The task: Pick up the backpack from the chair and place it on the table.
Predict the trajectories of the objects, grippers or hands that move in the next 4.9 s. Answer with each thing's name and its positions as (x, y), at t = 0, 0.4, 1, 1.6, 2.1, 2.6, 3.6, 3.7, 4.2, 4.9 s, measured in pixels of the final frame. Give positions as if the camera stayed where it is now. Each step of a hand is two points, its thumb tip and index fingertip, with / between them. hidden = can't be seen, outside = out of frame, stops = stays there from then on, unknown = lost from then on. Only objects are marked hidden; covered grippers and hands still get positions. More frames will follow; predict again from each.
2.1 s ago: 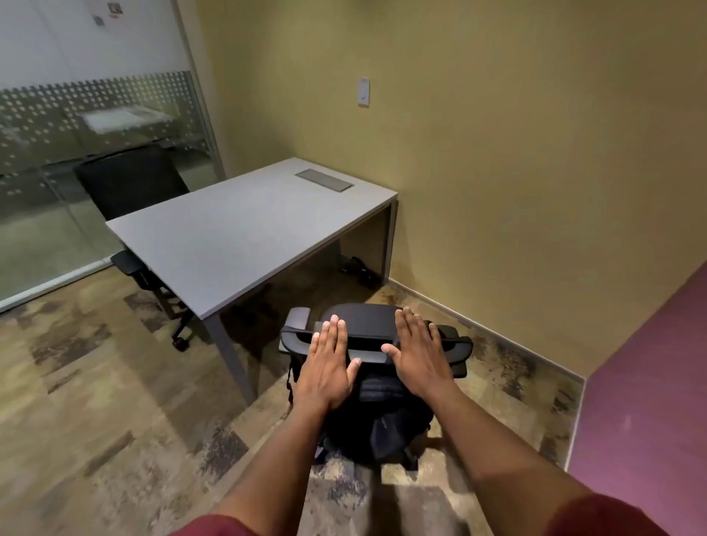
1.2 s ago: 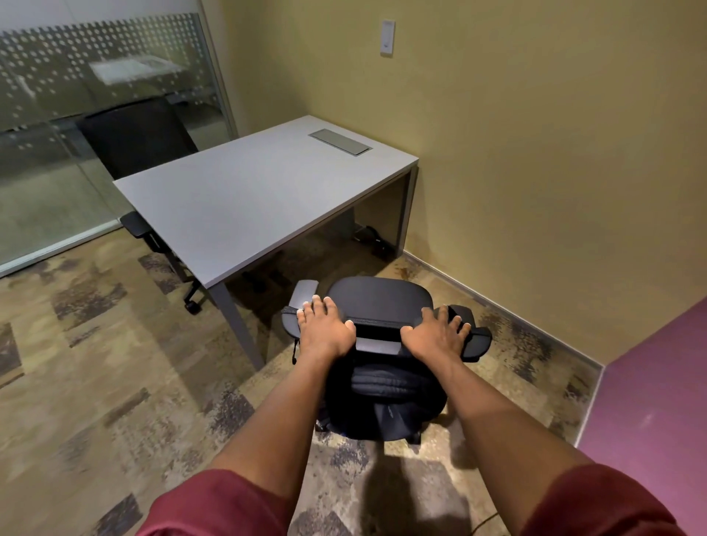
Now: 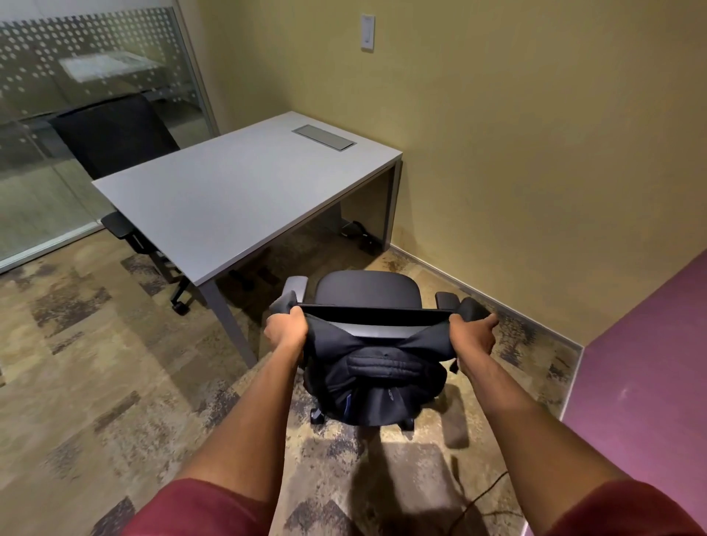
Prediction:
black backpack: (376, 378) (375, 399) (442, 438) (501, 434) (570, 407) (586, 342) (568, 217) (569, 208) (559, 182) (514, 146)
left hand: (294, 312)/(282, 323) (291, 325)/(279, 335) (423, 416)/(400, 361) (484, 360)/(498, 344) (552, 326)/(570, 307) (564, 278)/(546, 253) (553, 168)/(544, 167) (552, 163)/(543, 161) (542, 140)/(535, 139) (500, 110)/(493, 110)
right hand: (454, 320)/(491, 318) (451, 324)/(489, 331) (467, 333)/(477, 351) (632, 345)/(640, 360) (620, 385)/(645, 362) (650, 283)/(665, 275) (614, 176)/(619, 165) (612, 169)/(617, 159) (591, 144)/(594, 136) (533, 115)/(534, 107)

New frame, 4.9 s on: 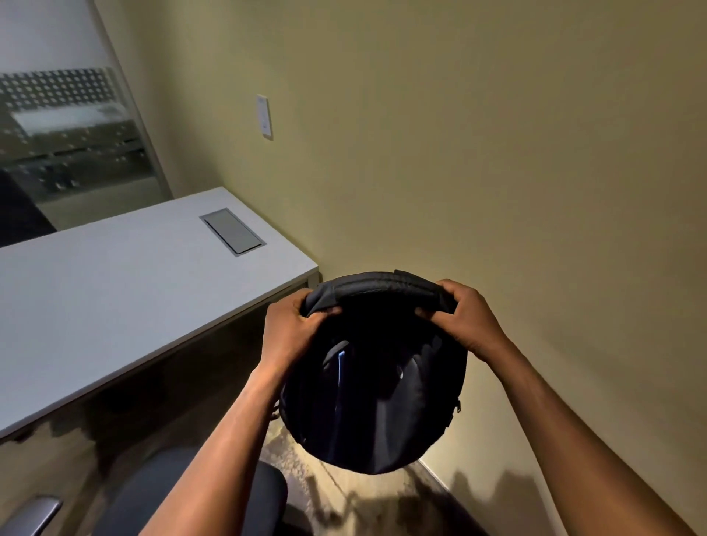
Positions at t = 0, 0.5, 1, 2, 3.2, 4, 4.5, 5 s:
black backpack: (373, 372) (354, 318) (308, 265) (236, 186) (264, 198) (267, 202) stops
left hand: (338, 307)/(332, 302) (319, 260)/(309, 265) (284, 244)/(260, 222) (228, 170)/(232, 172) (287, 210)/(280, 195) (249, 251)/(247, 249) (233, 241)/(214, 240) (259, 234)/(246, 240)
right hand: (417, 314)/(422, 298) (381, 257)/(382, 247) (333, 209)/(320, 199) (242, 126)/(238, 122) (274, 141)/(267, 129) (272, 144)/(266, 130) (269, 143)/(266, 128) (264, 140)/(266, 127)

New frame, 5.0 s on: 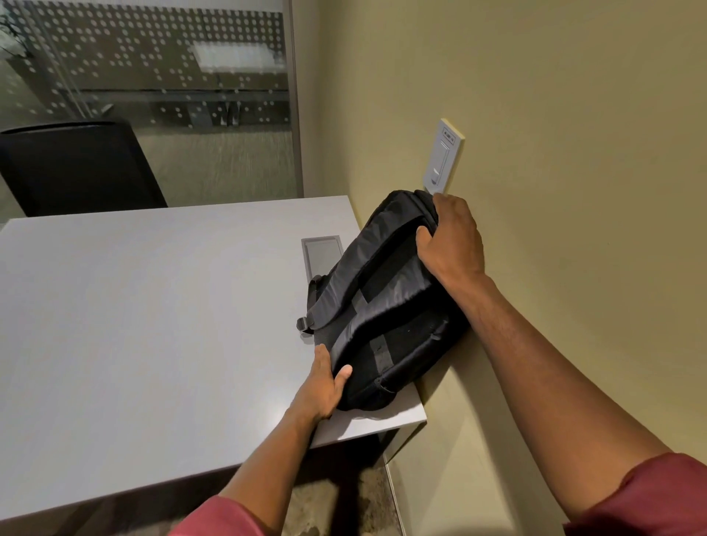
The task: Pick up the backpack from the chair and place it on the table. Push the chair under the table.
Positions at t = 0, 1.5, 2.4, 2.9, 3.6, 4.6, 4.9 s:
black backpack: (384, 304) outside stops
left hand: (351, 367)/(330, 353) (330, 427)/(301, 376) outside outside unknown
right hand: (424, 226)/(438, 196) (367, 405)/(367, 355) outside outside outside unknown

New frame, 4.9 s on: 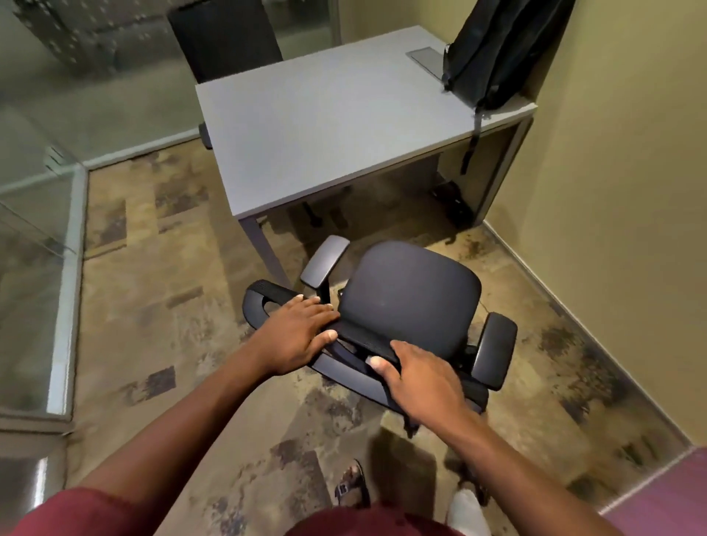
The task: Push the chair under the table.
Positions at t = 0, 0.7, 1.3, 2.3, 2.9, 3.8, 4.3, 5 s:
black office chair with armrests: (387, 332) (390, 326) (401, 303) (430, 254) (425, 226) (414, 205) (401, 201) (401, 197)
left hand: (332, 330)/(337, 312) (318, 314)/(329, 309) (350, 282)/(356, 279) (438, 214)/(432, 211) (435, 172)/(430, 171) (420, 128)/(414, 133) (398, 118)/(393, 123) (395, 112)/(388, 120)
right hand: (374, 357)/(393, 344) (386, 365)/(408, 353) (423, 321)/(436, 311) (527, 211)/(520, 206) (519, 154)/(508, 154) (487, 106)/(477, 109) (467, 95)/(459, 103) (456, 96)/(450, 101)

